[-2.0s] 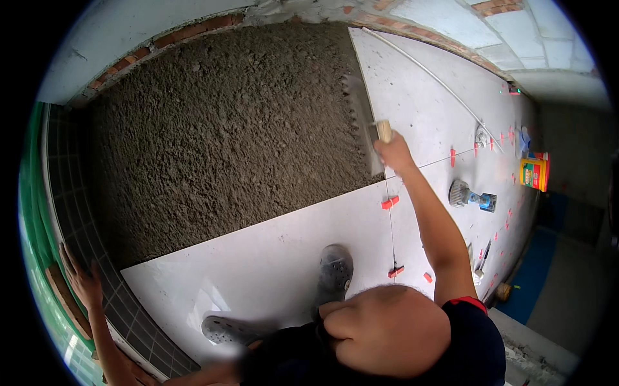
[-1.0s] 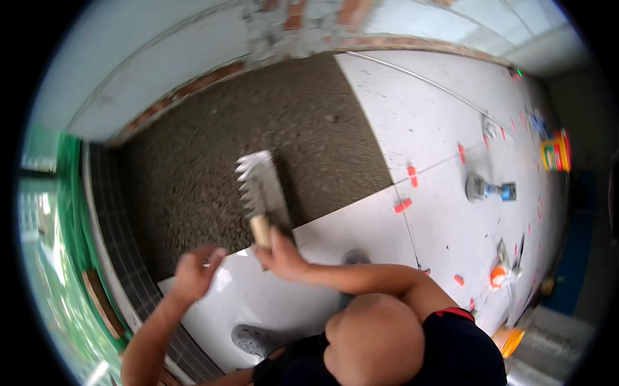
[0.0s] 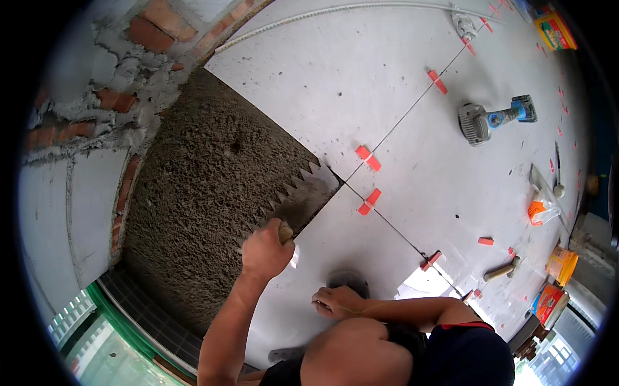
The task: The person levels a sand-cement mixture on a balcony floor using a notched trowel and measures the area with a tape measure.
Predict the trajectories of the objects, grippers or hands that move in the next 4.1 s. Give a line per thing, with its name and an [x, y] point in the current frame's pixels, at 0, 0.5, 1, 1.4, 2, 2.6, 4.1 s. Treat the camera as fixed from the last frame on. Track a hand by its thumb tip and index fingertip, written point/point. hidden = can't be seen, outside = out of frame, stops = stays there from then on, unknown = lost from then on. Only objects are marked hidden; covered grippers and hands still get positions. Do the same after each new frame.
notched trowel with wooden handle: [295, 205] [290, 221] [241, 278] [219, 309] [211, 310] [218, 306] [215, 311]
left hand: [286, 241]/[280, 231] [287, 256]/[278, 247] [239, 309]/[234, 298] [213, 331]/[211, 320] [206, 333]/[203, 323] [211, 331]/[209, 321] [208, 337]/[204, 328]
right hand: [317, 307]/[318, 303] [320, 304]/[320, 300] [326, 290]/[328, 285] [333, 279]/[337, 276] [335, 278]/[340, 275] [336, 277]/[340, 274] [333, 283]/[335, 280]

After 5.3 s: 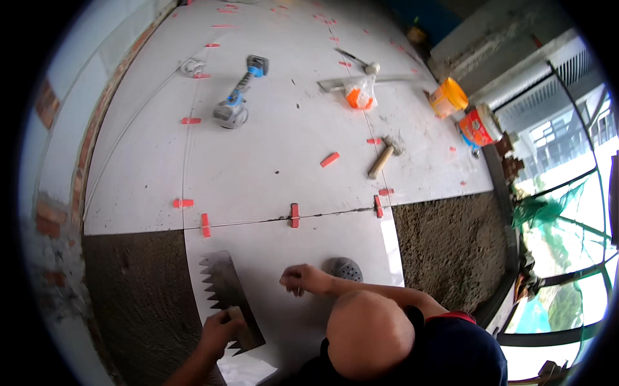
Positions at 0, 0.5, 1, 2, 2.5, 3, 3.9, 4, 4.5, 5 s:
notched trowel with wooden handle: [230, 301] [255, 164] [286, 129] stops
bunch of clear tile leveling clips: hidden hidden hidden hidden [365, 112] [377, 106] [226, 287] [222, 292] [245, 279] [255, 284]
clear tile leveling clip: hidden hidden hidden hidden hidden hidden hidden hidden [198, 234] [184, 204]
left hand: [241, 323]/[241, 316] [238, 172]/[237, 173] [255, 144]/[255, 130] [244, 187]/[228, 177] [245, 189]/[229, 175] [241, 191]/[226, 178] [221, 290]/[227, 278] [210, 293]/[220, 282] [247, 276]/[253, 276] [259, 284]/[259, 283]
right hand: [282, 281]/[284, 285] [292, 270]/[289, 272] [315, 265]/[311, 264] [365, 107]/[364, 99] [362, 110]/[364, 110] [380, 102]/[379, 103] [229, 269]/[232, 274] [228, 275]/[232, 279] [195, 236]/[199, 233] [178, 196]/[179, 195]

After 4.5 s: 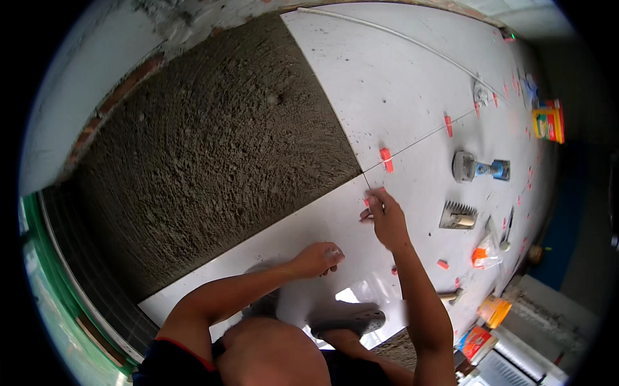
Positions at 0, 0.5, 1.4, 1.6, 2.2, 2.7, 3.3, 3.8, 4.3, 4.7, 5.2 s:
bunch of clear tile leveling clips: [335, 254] [331, 263] [332, 264] [332, 264] [323, 245] [330, 231] [321, 205] [267, 46] [273, 22] [269, 39] [274, 37]
clear tile leveling clip: [370, 198] [379, 155] [361, 150] [357, 149] [351, 151] stops
left hand: [343, 259]/[340, 259] [337, 271]/[331, 264] [337, 274]/[338, 265] [336, 273]/[338, 265] [326, 251]/[330, 239] [324, 229]/[330, 220] [323, 206]/[326, 206] [267, 41]/[262, 48] [262, 29]/[254, 32] [276, 27]/[274, 30] [282, 24]/[277, 28]
right hand: [370, 197]/[369, 196] [385, 145]/[384, 143] [362, 143]/[365, 146] [357, 147]/[361, 145] [345, 203]/[349, 196] [336, 227]/[335, 221] [335, 194]/[337, 192] [417, 147]/[428, 144] [420, 160]/[429, 156] [424, 163]/[433, 159] [419, 159]/[431, 156]

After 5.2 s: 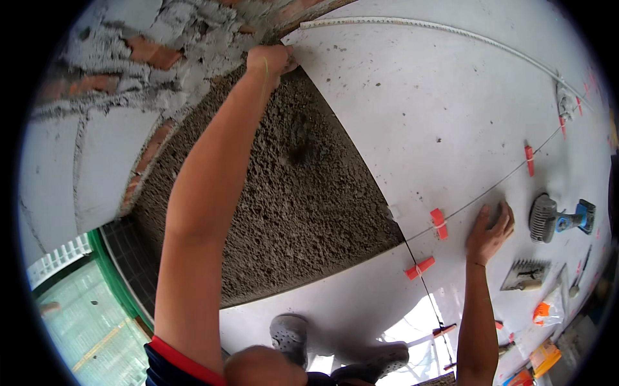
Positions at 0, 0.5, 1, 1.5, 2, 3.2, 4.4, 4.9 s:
bunch of clear tile leveling clips: [288, 64] [326, 193] [343, 232] [340, 287] [345, 314] [350, 317] [357, 320] [354, 320]
left hand: [289, 46]/[288, 51] [342, 197]/[347, 195] [354, 237]/[354, 237] [349, 295]/[350, 291] [349, 326]/[363, 307] [350, 318]/[349, 316] [356, 326]/[355, 322] [357, 327]/[356, 323]
right hand: [488, 207]/[504, 201] [489, 197]/[505, 186] [406, 217]/[395, 197] [406, 214]/[400, 197] [346, 342]/[336, 325] [387, 275]/[392, 262] [384, 251]/[377, 246] [394, 252]/[381, 246]

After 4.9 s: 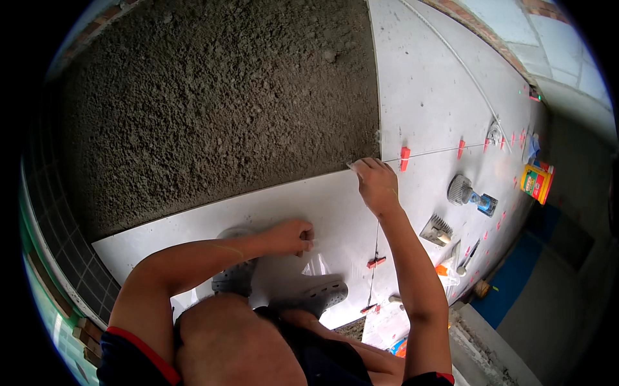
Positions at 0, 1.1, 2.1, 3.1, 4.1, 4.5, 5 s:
bunch of clear tile leveling clips: [308, 240] [307, 238] [181, 198] [182, 204] [151, 237] [112, 263] [93, 237]
left hand: [312, 247]/[307, 244] [311, 247]/[309, 245] [192, 215]/[195, 206] [180, 218]/[186, 210] [146, 244]/[147, 229] [117, 269]/[104, 256] [95, 240]/[97, 237]
right hand: [364, 173]/[354, 165] [360, 177]/[350, 171] [352, 300]/[352, 295] [364, 284]/[363, 281] [342, 273]/[340, 267] [366, 284]/[364, 279] [367, 289]/[364, 284]

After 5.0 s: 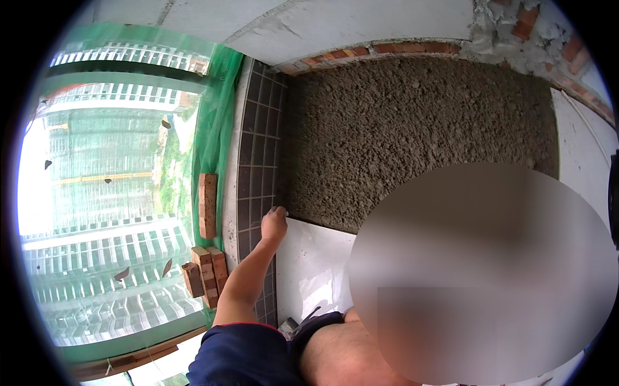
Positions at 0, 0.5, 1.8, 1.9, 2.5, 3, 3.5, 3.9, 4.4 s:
white tape measure strip: [586, 125] [586, 125] [586, 125] [586, 125] [586, 125] [586, 125] hidden [596, 228] [523, 271]
left hand: [281, 215]/[284, 213] [283, 221]/[287, 217] [278, 217]/[287, 213] [273, 219]/[277, 215] [273, 201]/[275, 195] [557, 134]/[570, 133] [589, 136]/[588, 132] [520, 211]/[517, 209] [404, 235]/[421, 218]
right hand: [462, 383]/[463, 378] [471, 377]/[470, 373] [460, 378]/[460, 375] [458, 373]/[458, 371] [504, 354]/[509, 349] [552, 293]/[564, 293] [554, 295]/[565, 293] [567, 298]/[577, 299] unknown

